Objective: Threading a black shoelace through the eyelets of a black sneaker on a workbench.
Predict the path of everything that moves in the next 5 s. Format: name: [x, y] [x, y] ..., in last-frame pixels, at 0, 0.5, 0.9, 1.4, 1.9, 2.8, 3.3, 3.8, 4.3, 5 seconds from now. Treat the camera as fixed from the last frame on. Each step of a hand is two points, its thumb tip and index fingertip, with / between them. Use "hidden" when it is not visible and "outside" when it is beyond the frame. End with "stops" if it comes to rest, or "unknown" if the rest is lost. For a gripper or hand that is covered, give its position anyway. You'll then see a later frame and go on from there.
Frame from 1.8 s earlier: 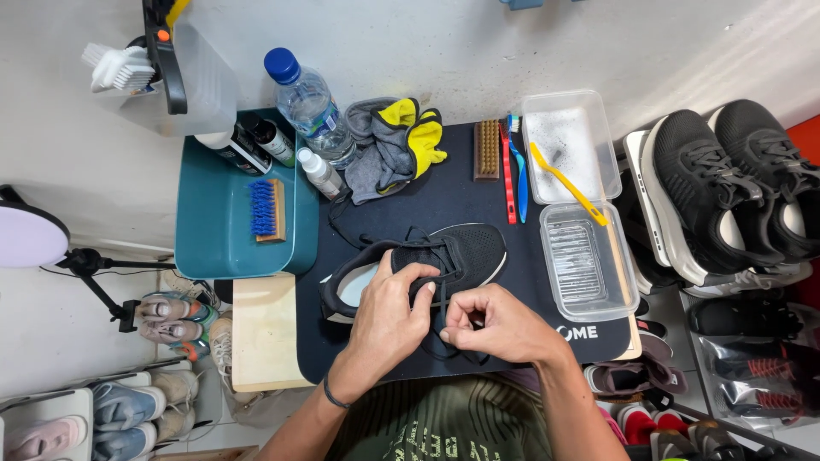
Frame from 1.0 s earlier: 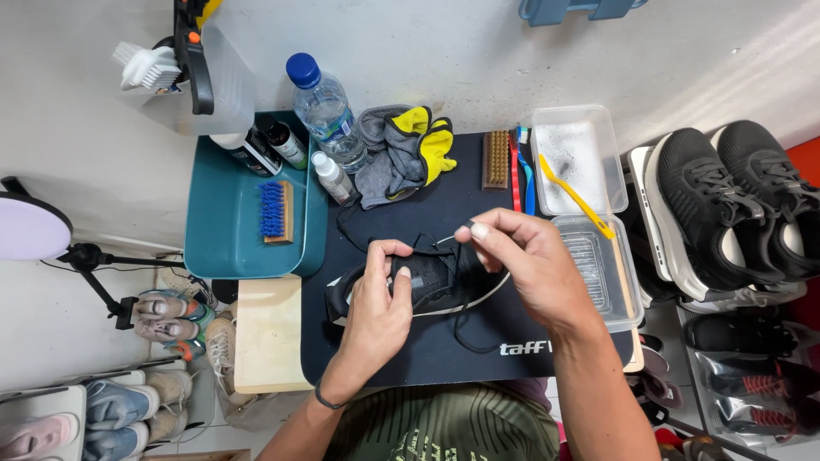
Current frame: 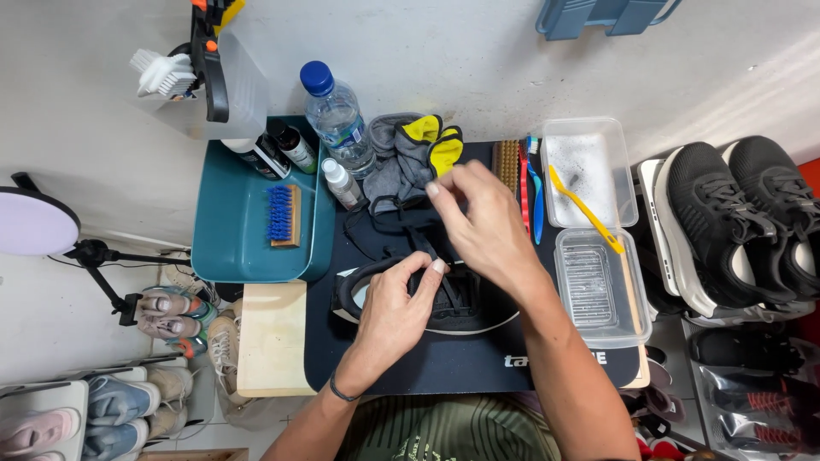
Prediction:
black shoelace: [429, 246] [444, 264] [448, 283] [452, 299] [454, 299] [457, 270] [444, 277] [459, 272] [458, 272] [442, 270]
left hand: [434, 265]/[446, 277] [436, 266]/[445, 278] [437, 267]/[449, 277] [444, 266]/[453, 278] [444, 270]/[444, 288] [436, 274]/[447, 287] [443, 278]/[443, 291] [442, 284]/[445, 290] [429, 266]/[427, 261] [429, 247]/[435, 259]
right hand: [430, 186]/[437, 198] [446, 289]/[447, 294] [457, 294]/[456, 297] [463, 309]/[458, 307] [491, 352]/[494, 360] [463, 226]/[475, 253] [434, 259]/[440, 277] [477, 199]/[451, 199] [463, 272]/[454, 266] [452, 275]/[447, 283]

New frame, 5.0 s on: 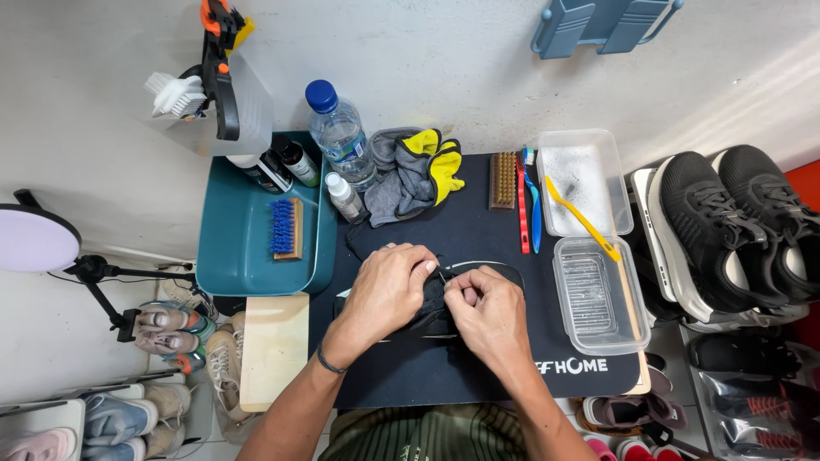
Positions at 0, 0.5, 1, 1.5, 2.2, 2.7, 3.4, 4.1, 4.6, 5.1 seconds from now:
black shoelace: [443, 282] [437, 279] [437, 279] [445, 285] [447, 272] [458, 287] [459, 291] [455, 269] stops
left hand: [430, 260]/[436, 271] [428, 266]/[429, 285] [427, 265]/[435, 283] [427, 296]/[395, 244] [421, 290]/[423, 246] [432, 286]/[429, 266] [432, 280]/[429, 268] [433, 281]/[432, 269] stops
right hand: [453, 286]/[448, 294] [447, 283]/[444, 297] [442, 266]/[443, 272] [442, 253]/[441, 267] [497, 209]/[485, 212] [450, 267]/[441, 270] [451, 264]/[434, 264] [464, 213]/[455, 194] [448, 240]/[447, 246] [453, 214]/[451, 216]

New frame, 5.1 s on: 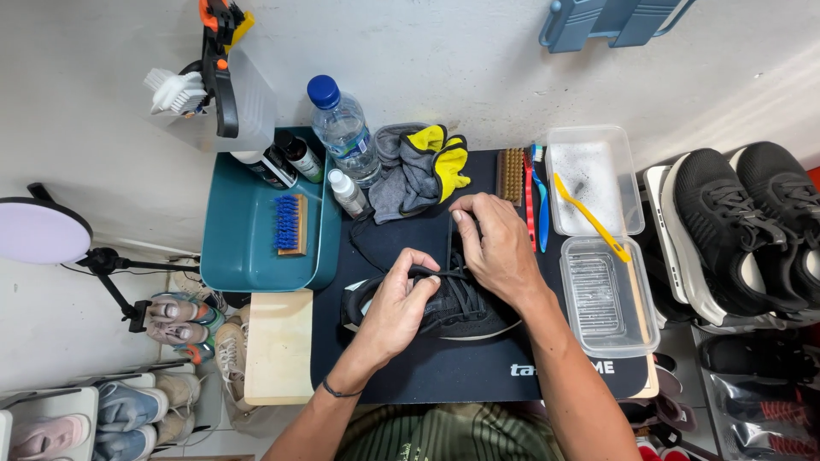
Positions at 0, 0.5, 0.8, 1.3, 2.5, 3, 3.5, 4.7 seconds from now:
black shoelace: [456, 266] [460, 269] [462, 269] [462, 284] [457, 293] [462, 285] [461, 264] [468, 248]
left hand: [433, 282]/[438, 272] [440, 308]/[445, 273] [437, 298]/[441, 272] [436, 280]/[432, 260] [452, 294]/[438, 266] [467, 302]/[456, 299] [466, 277]/[475, 281] [471, 255]/[472, 258]
right hand: [456, 211]/[454, 213] [474, 208]/[467, 209] [485, 216]/[478, 215] [477, 323]/[484, 331] [454, 327]/[449, 335] [459, 269]/[456, 272] [455, 233]/[449, 249] [463, 207]/[456, 217]

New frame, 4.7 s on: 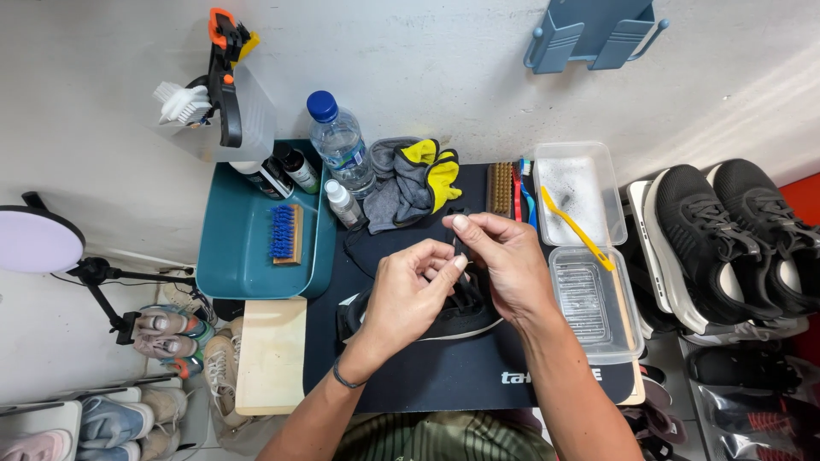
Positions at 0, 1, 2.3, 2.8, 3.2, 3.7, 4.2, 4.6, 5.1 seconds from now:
black shoelace: [457, 254] [441, 267] [440, 271] [440, 273] [441, 273] [443, 278] [443, 283] [443, 298] [442, 293]
left hand: [461, 260]/[461, 263] [433, 303]/[409, 272] [428, 310]/[413, 263] [427, 311]/[409, 265] [429, 310]/[407, 261] [427, 306]/[411, 263] [427, 296]/[411, 261] stops
right hand: [452, 214]/[446, 225] [447, 274]/[451, 270] [445, 277]/[447, 275] [444, 281]/[447, 283] [446, 281]/[448, 297] [461, 285]/[454, 287] [449, 309]/[452, 314] [461, 361]/[469, 366] [445, 347]/[449, 352]

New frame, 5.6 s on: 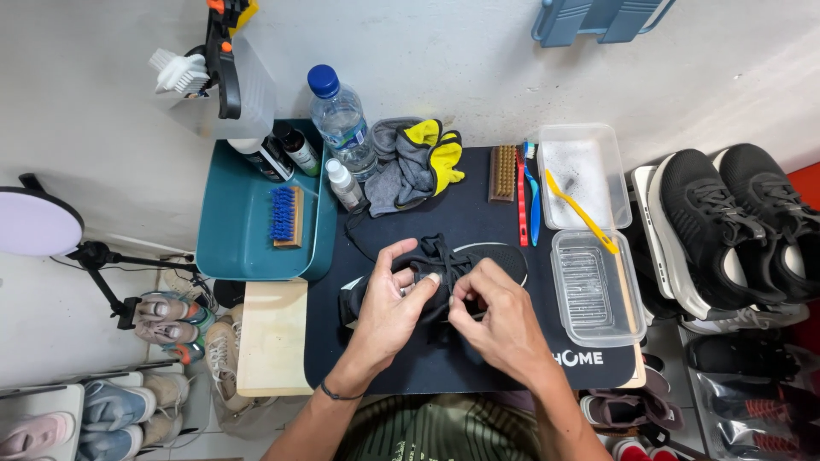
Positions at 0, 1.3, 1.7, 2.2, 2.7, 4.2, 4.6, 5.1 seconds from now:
black shoelace: [445, 273] [448, 280] [447, 280] [454, 283] [461, 269] [463, 251] [458, 241] [451, 250]
left hand: [434, 278]/[415, 243] [435, 275]/[418, 241] [431, 277]/[412, 242] [426, 283]/[409, 248] [445, 272]/[441, 259] [437, 182]/[428, 179] [420, 242]/[425, 217] [428, 308]/[429, 299]
right hand: [450, 301]/[458, 304] [441, 324]/[464, 325] [446, 326]/[460, 330] [455, 311]/[462, 312] [469, 243]/[462, 228] [477, 233]/[465, 224] [490, 212]/[493, 184] [449, 264]/[442, 236]

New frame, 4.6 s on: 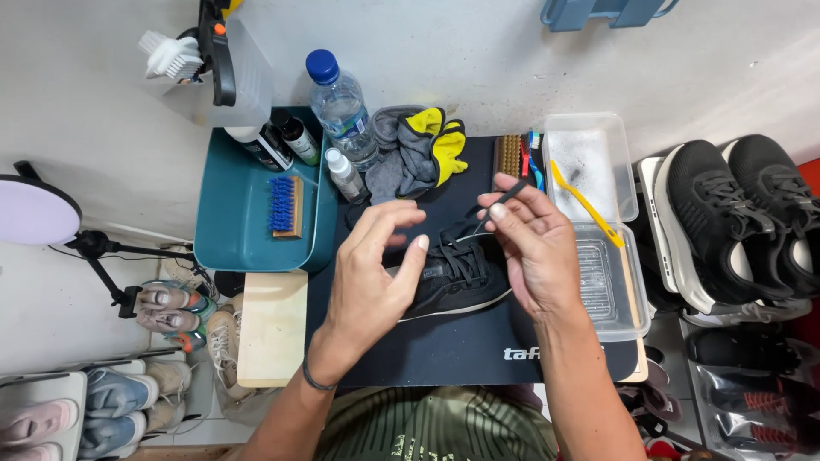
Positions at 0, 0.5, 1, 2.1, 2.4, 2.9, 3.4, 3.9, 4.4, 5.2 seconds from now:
black shoelace: [461, 237] [454, 245] [449, 251] [448, 257] [446, 260] [452, 264] [457, 271] [463, 285] [457, 289] [458, 277]
left hand: [422, 238]/[427, 213] [430, 305]/[431, 295] [436, 301]/[430, 310] [435, 301]/[458, 291] [449, 307]/[451, 309] [469, 345]/[465, 346] [465, 352]/[468, 310] [427, 280]/[428, 253] [427, 274]/[424, 242] [443, 287]/[427, 242]
right hand: [494, 207]/[498, 178] [451, 260]/[445, 231] [441, 276]/[437, 274] [439, 280]/[459, 297] [457, 270]/[464, 259] [456, 301]/[458, 293] [459, 305]/[452, 304] [474, 311]/[473, 335] [460, 343]/[467, 347] [463, 325]/[470, 333]

